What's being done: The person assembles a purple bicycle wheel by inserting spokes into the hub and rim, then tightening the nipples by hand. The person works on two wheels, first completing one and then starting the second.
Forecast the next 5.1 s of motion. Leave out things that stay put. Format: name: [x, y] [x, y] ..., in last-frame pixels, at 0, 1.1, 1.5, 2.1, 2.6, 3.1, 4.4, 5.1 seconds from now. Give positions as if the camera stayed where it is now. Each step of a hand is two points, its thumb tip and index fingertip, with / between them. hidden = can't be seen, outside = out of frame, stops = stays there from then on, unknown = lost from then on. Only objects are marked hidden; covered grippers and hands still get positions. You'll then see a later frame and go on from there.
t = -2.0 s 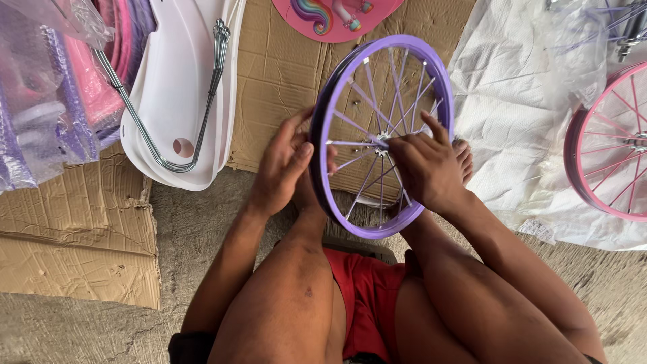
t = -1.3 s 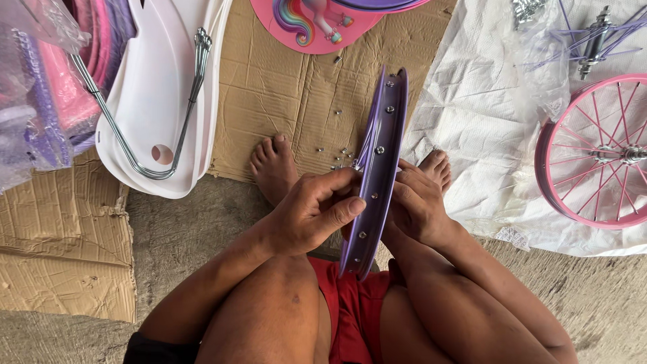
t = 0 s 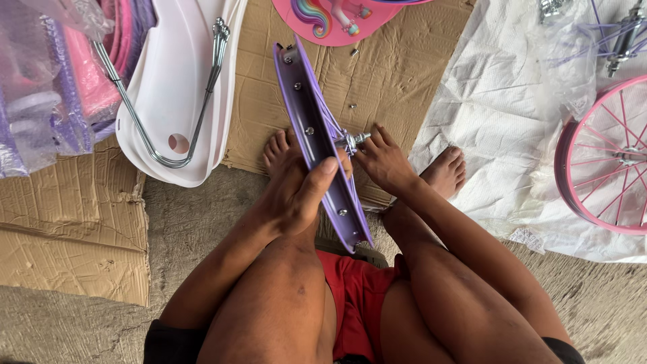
purple spoked bicycle wheel: [323, 145] [366, 124] [364, 138] [382, 132] [395, 115] [387, 118] [391, 115] [396, 112]
small silver spoke nipple: hidden [433, 153] [419, 169] [445, 168] [467, 111] [452, 128] hidden hidden
left hand: [324, 161]/[342, 180] [402, 157]/[412, 138] [411, 169]/[424, 151] [426, 168]/[437, 149] [439, 124]/[449, 104] [442, 138]/[447, 126] [450, 135]/[445, 106] [456, 131]/[468, 111]
right hand: [363, 161]/[361, 152] [434, 156]/[441, 146] [413, 171]/[427, 166] [432, 172]/[450, 168] [468, 117]/[478, 115] [449, 132]/[460, 127] [462, 129]/[466, 122] [471, 113]/[470, 107]

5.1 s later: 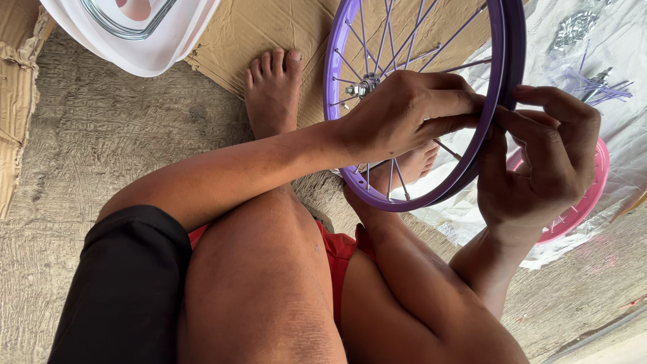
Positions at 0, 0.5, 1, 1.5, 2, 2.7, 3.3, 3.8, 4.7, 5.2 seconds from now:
left hand: [472, 127]/[491, 112] [470, 131]/[477, 106] [477, 132]/[479, 115] [473, 136]/[476, 117] [474, 132]/[489, 111] [479, 130]/[482, 115] [484, 136]/[498, 111] [489, 133]/[505, 114] [484, 134]/[495, 115] [487, 133]/[505, 115]
right hand: [489, 115]/[497, 109] [485, 116]/[497, 114] [481, 117]/[499, 116] [480, 125]/[494, 119] [478, 124]/[494, 115] [494, 125]/[506, 115] [499, 125]/[511, 118] [498, 123]/[513, 117] [496, 122]/[515, 106] [497, 127]/[511, 111]

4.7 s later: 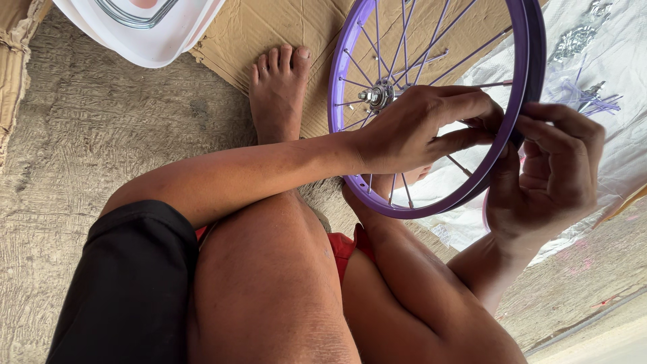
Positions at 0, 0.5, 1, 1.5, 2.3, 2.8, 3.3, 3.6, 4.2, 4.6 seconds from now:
purple spoked bicycle wheel: [433, 91] [434, 92] [432, 93] [430, 93] [432, 92] [423, 97] [339, 95] [331, 78] [373, 93] [389, 99]
left hand: [488, 143]/[500, 125] [490, 142]/[509, 126] [485, 149]/[505, 132] [485, 149]/[503, 132] [477, 145]/[505, 126] [471, 149]/[496, 136] [334, 150]/[340, 142] [315, 131]/[330, 113] [379, 142]/[378, 131] [402, 143]/[416, 126]
right hand: [501, 133]/[521, 118] [500, 137]/[516, 123] [495, 136]/[509, 124] [491, 139]/[506, 128] [497, 144]/[513, 129] [483, 149]/[506, 125] [340, 214]/[360, 146] [335, 148]/[344, 125] [368, 138]/[378, 121] [378, 158]/[399, 124]

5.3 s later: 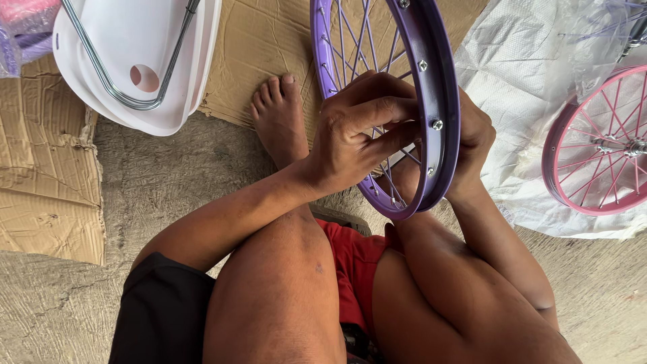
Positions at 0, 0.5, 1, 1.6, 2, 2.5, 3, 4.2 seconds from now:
purple spoked bicycle wheel: [386, 91] [401, 91] [398, 90] stops
left hand: [426, 127]/[428, 108] [440, 120]/[447, 97] [442, 121]/[448, 98] [443, 119]/[444, 99] [446, 126]/[447, 90] [441, 124]/[445, 88] [440, 127]/[437, 91] [436, 132]/[430, 100]
right hand: [415, 129]/[420, 111] [433, 121]/[444, 105] [424, 119]/[432, 119] [414, 132]/[426, 113] [417, 138]/[429, 118] [417, 135]/[430, 116] [423, 126]/[427, 115] [417, 117]/[426, 109]

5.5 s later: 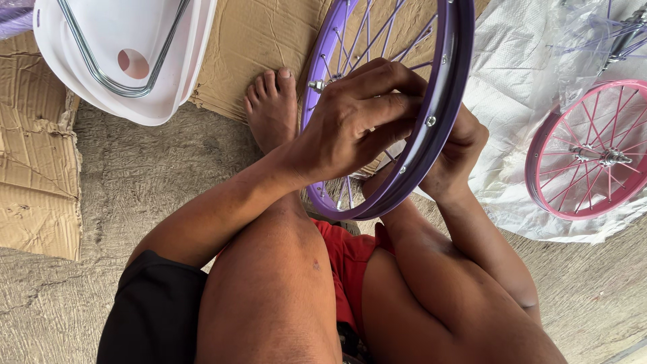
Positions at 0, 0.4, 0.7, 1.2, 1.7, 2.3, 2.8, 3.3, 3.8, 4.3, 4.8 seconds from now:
purple spoked bicycle wheel: [386, 93] [386, 94] [385, 92] [384, 90] [380, 91] [254, 41] [229, 35] [288, 54] [320, 54] [321, 75] [316, 70]
single purple spoke: [415, 45] [415, 45] [415, 45] [415, 45] [415, 45] [415, 45] [390, 67] [404, 69] [503, 50] [446, 72] [438, 70]
left hand: [423, 123]/[432, 104] [428, 122]/[422, 107] [422, 122]/[426, 106] [419, 122]/[411, 101] [411, 120]/[416, 106] [188, 35]/outside [131, 5]/outside [232, 45]/outside [176, 15]/outside [225, 40]/[245, 33] [204, 18]/[194, 0]
right hand: [411, 122]/[416, 106] [403, 119]/[410, 110] [408, 126]/[412, 111] [405, 128]/[405, 115] [399, 123]/[401, 116] [379, 70]/[373, 41] [404, 77]/[398, 63] [402, 96]/[402, 74] [466, 84]/[464, 76] [423, 93]/[421, 85] [414, 88]/[414, 79]

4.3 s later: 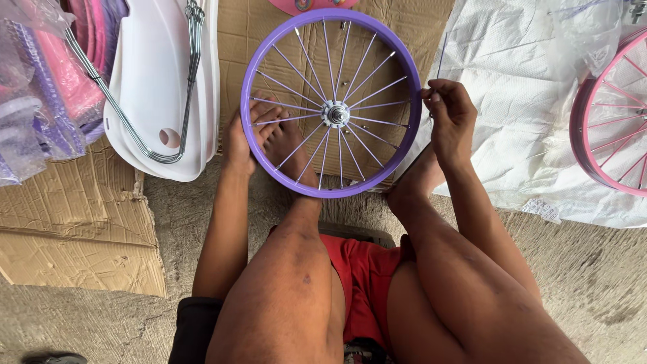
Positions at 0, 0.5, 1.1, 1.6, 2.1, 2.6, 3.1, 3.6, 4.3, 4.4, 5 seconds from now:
single purple spoke: [439, 71] [430, 70] [420, 69] [423, 67] [426, 71] [427, 69] [424, 70] [440, 74] [444, 73] stops
left hand: [246, 98]/[262, 87] [224, 86]/[219, 74] [340, 99]/[303, 59] [343, 89]/[314, 53] [489, 168]/[551, 125] [451, 161]/[478, 126] [442, 155]/[470, 106] [316, 79]/[287, 32] [348, 105]/[316, 63] [348, 102]/[316, 61] [250, 80]/[255, 77]
right hand: [436, 94]/[432, 86] [426, 91]/[424, 83] [406, 94]/[413, 84] [415, 87]/[417, 79] [412, 99]/[417, 87] [428, 107]/[446, 89] [416, 95]/[423, 85] [422, 102]/[432, 87] [416, 107]/[432, 82] [416, 107]/[433, 81] [423, 101]/[437, 82]

